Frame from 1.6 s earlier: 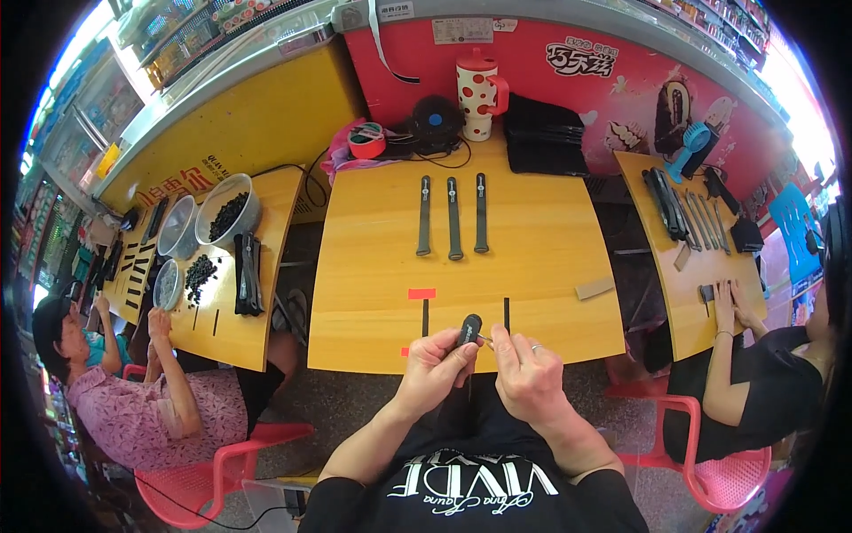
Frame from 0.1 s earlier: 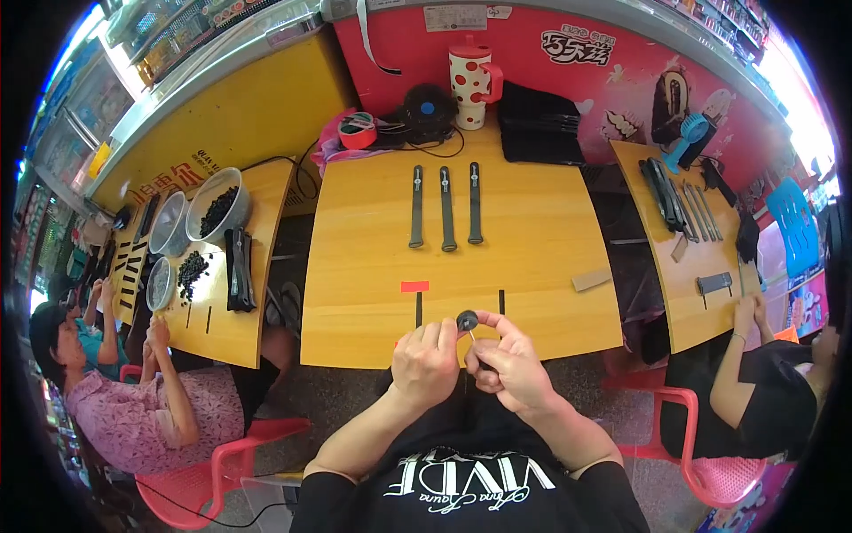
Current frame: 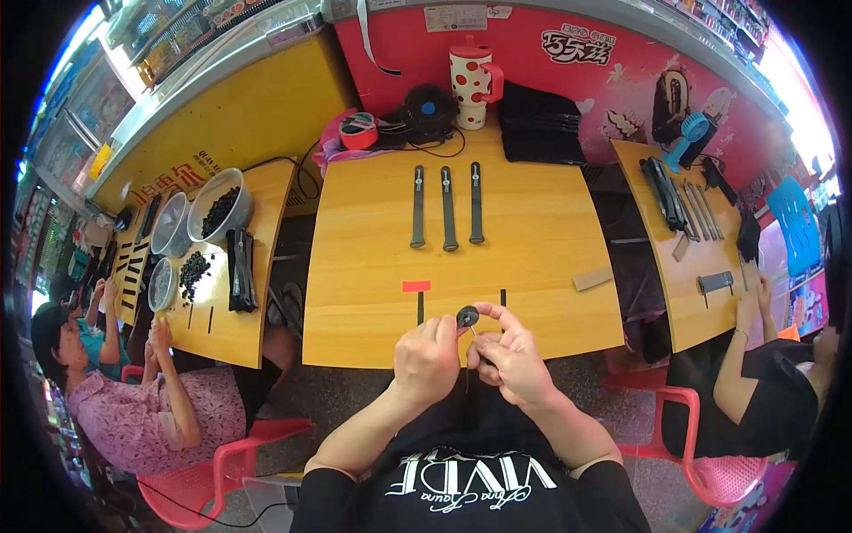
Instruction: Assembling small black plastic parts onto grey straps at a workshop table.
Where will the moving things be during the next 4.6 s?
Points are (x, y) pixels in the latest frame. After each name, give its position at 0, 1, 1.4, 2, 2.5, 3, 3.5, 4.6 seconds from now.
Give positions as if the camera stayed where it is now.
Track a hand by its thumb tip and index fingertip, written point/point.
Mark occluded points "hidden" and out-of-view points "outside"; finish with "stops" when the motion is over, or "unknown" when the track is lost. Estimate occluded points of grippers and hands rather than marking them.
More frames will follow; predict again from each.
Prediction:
stack of dark grey straps: (463, 324) (439, 322) (439, 352) (450, 338) (458, 327) (450, 373) (464, 375) (351, 285)
thin metal pry tool: (475, 334) (489, 311) (481, 318) (484, 317) (483, 325) hidden hidden hidden
left hand: (458, 329)/(451, 325) (453, 317)/(458, 313) (457, 323)/(468, 320) unknown
right hand: (477, 340)/(476, 312) (499, 323)/(497, 285) (492, 329)/(493, 289) (499, 327)/(495, 291) (485, 329)/(487, 299) (477, 328)/(494, 337) (485, 344)/(506, 352) (483, 457)/(504, 448)

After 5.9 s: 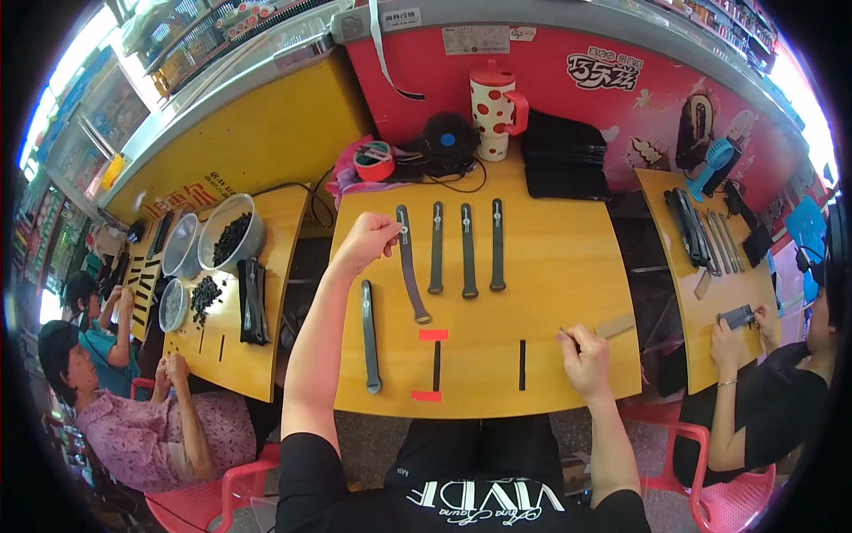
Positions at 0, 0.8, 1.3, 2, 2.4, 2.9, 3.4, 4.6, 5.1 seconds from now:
stack of dark grey straps: (370, 338) (370, 338) (352, 353) (462, 440) (463, 440) (464, 434) (467, 421) (470, 413) (481, 409)
grey strap with white logo: (407, 268) (410, 249) stops
thin metal pry tool: (564, 333) (557, 340) (558, 331) (495, 407) (494, 405) (493, 405) (490, 406) hidden hidden
left hand: (402, 226)/(398, 241) (369, 251)/(353, 262) (365, 304)/(360, 294) (473, 410)/(488, 396) (474, 412)/(488, 396) (475, 413)/(489, 398) (476, 414)/(486, 407) (476, 415)/(485, 411) (465, 420)/(475, 400)
right hand: (560, 335)/(568, 343) (556, 342)/(565, 347) (557, 335)/(564, 340) (499, 415)/(506, 416) (501, 413)/(505, 413) (505, 414)/(509, 411) (505, 424)/(504, 415) (488, 413)/(495, 416) (494, 414)/(511, 414)

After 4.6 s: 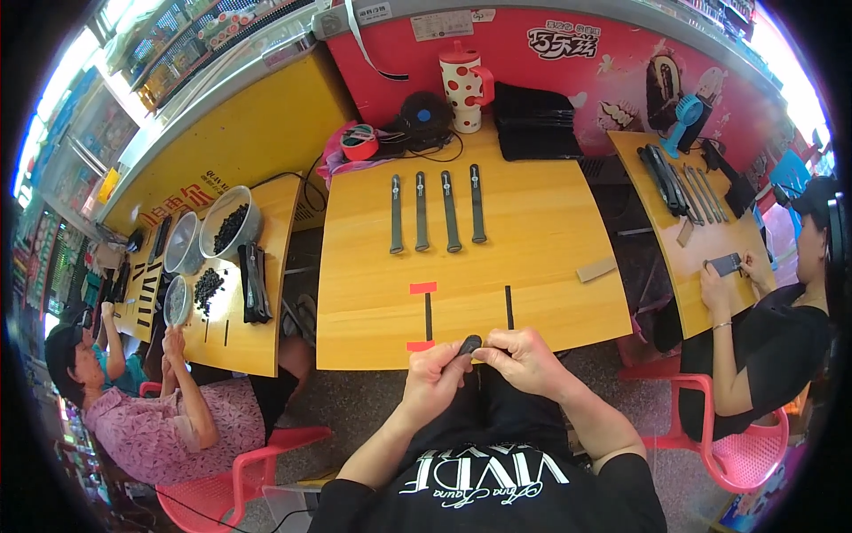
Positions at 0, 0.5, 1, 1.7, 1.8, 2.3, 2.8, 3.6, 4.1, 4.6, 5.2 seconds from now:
stack of dark grey straps: (462, 354) (472, 350) (466, 346) (469, 347) (462, 355) (469, 354) (463, 355) (460, 392) (467, 404) (462, 407) (348, 299)
left hand: (468, 358)/(477, 353) (458, 363)/(465, 343) (469, 348)/(474, 334) (464, 352)/(467, 330) (465, 356)/(471, 333) (469, 354)/(480, 338) (473, 357)/(482, 347) (463, 348)/(481, 348) (461, 351)/(481, 348) (464, 367)/(477, 370) (311, 258)/(322, 265)
right hand: (479, 354)/(486, 358) (485, 355)/(502, 354) (477, 343)/(492, 352) (480, 347)/(495, 352) (481, 351)/(496, 354) (485, 355)/(497, 357) (486, 366)/(494, 364) (473, 369)/(491, 362) (473, 373)/(496, 370) (473, 392)/(492, 385) (474, 466)/(502, 449)

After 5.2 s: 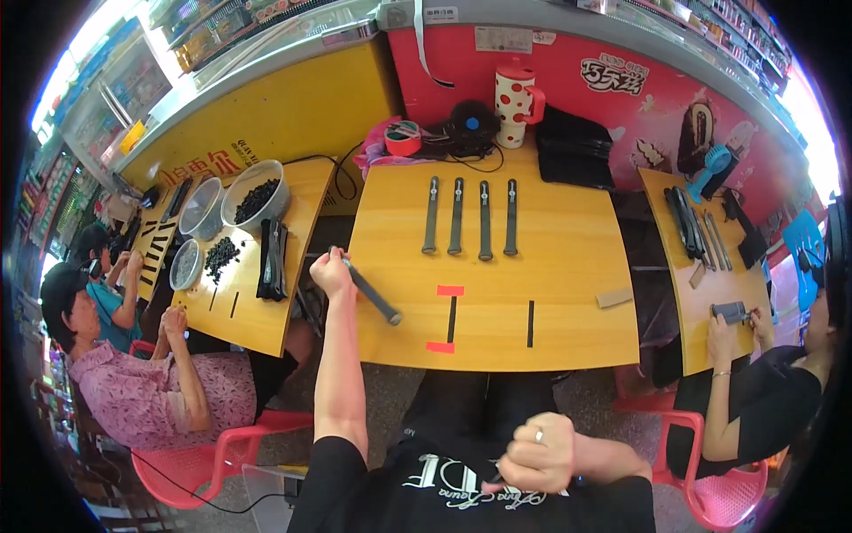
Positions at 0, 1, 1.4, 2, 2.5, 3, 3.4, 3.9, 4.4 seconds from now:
stack of dark grey straps: (369, 290) (385, 309) (385, 309) (381, 302) (455, 375) (473, 391) stops
grey strap with white logo: hidden (401, 219) (403, 198) (401, 208) stops
thin metal pry tool: hidden (580, 290) (568, 305) (565, 302) (495, 343) (499, 352) (502, 349) (506, 348) (502, 357)
left hand: (339, 244)/(348, 253) (407, 202)/(411, 209) (403, 193)/(395, 187) (385, 271)/(368, 267) (458, 342)/(467, 328) (478, 354)/(493, 347) (480, 354)/(492, 349) (484, 356)/(498, 352) (483, 360)/(493, 356)
right hand: (487, 470)/(518, 455) (572, 294)/(579, 302) (569, 306)/(575, 311) (567, 302)/(574, 307) (511, 349)/(507, 341) (509, 366)/(509, 352) (520, 371)/(515, 345) (524, 375)/(522, 342) (521, 380)/(519, 354)

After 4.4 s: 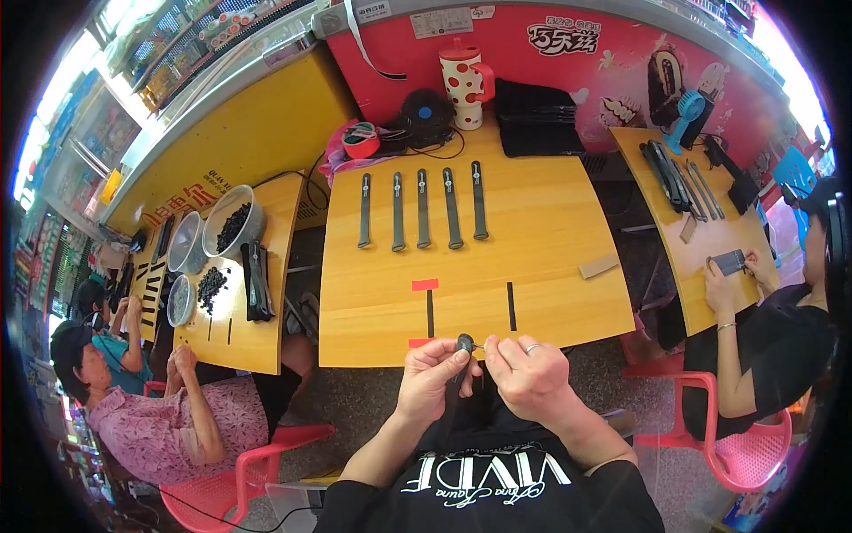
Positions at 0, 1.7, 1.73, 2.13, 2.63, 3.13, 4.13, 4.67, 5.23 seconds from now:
stack of dark grey straps: (454, 386) (474, 354) (473, 353) (462, 359) (469, 351) (466, 361) (465, 395) (464, 403) (460, 397)
left hand: (461, 352)/(471, 346) (468, 360)/(468, 349) (467, 358)/(466, 347) (473, 361)/(477, 355) (460, 360)/(462, 344) (476, 372)/(486, 358) (472, 354)/(490, 356) (460, 372)/(464, 375) (451, 353)/(462, 356)
right hand: (503, 367)/(496, 341) (482, 359)/(493, 361) (480, 357)/(492, 362) (483, 361)/(494, 360) (480, 359)/(495, 365) (481, 357)/(499, 357) (490, 367)/(506, 364) (488, 393)/(510, 391) (474, 394)/(499, 378)

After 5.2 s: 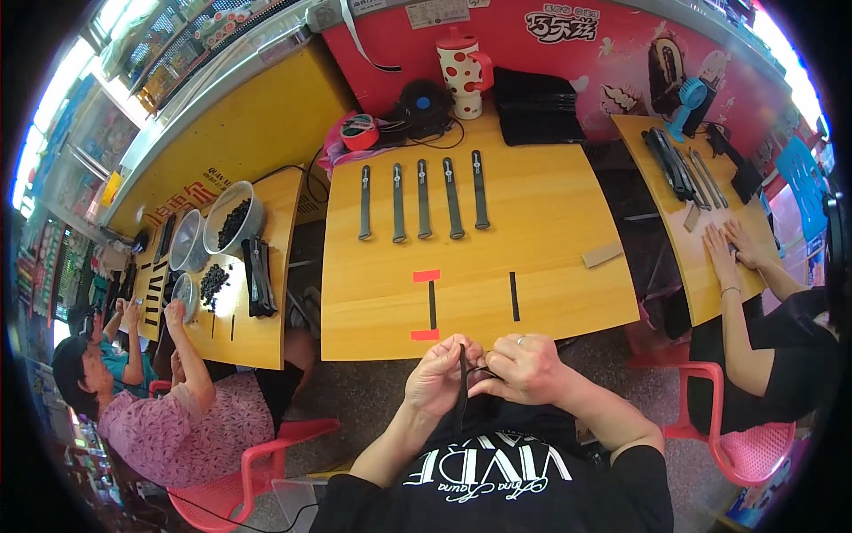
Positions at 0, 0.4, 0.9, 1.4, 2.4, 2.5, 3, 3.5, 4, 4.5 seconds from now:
stack of dark grey straps: (462, 389) (462, 390) (340, 320) (348, 302) (348, 297) (348, 297) (348, 297) (353, 305) (462, 359) (471, 359)
grey strap with white logo: (477, 372) (476, 374) (413, 379) (497, 375) (509, 193) (509, 193) (513, 186) stops
thin metal pry tool: hidden hidden hidden hidden (562, 271) (561, 272) (564, 267) (574, 262) (483, 316) (489, 316)
left hand: (453, 344)/(463, 348) (467, 358)/(478, 356) (301, 276)/(312, 281) (336, 250)/(329, 250) (504, 174)/(496, 161) (504, 175)/(499, 164) (335, 223)/(328, 232) (357, 275)/(355, 266) (460, 319)/(477, 316) (474, 324)/(489, 319)
right hand: (476, 386)/(501, 369) (483, 379)/(502, 375) (481, 425)/(508, 420) (541, 367)/(567, 360) (564, 272)/(574, 281) (562, 274)/(573, 283) (563, 271)/(571, 278) (569, 266)/(575, 270) (495, 329)/(496, 327) (498, 330)/(501, 324)

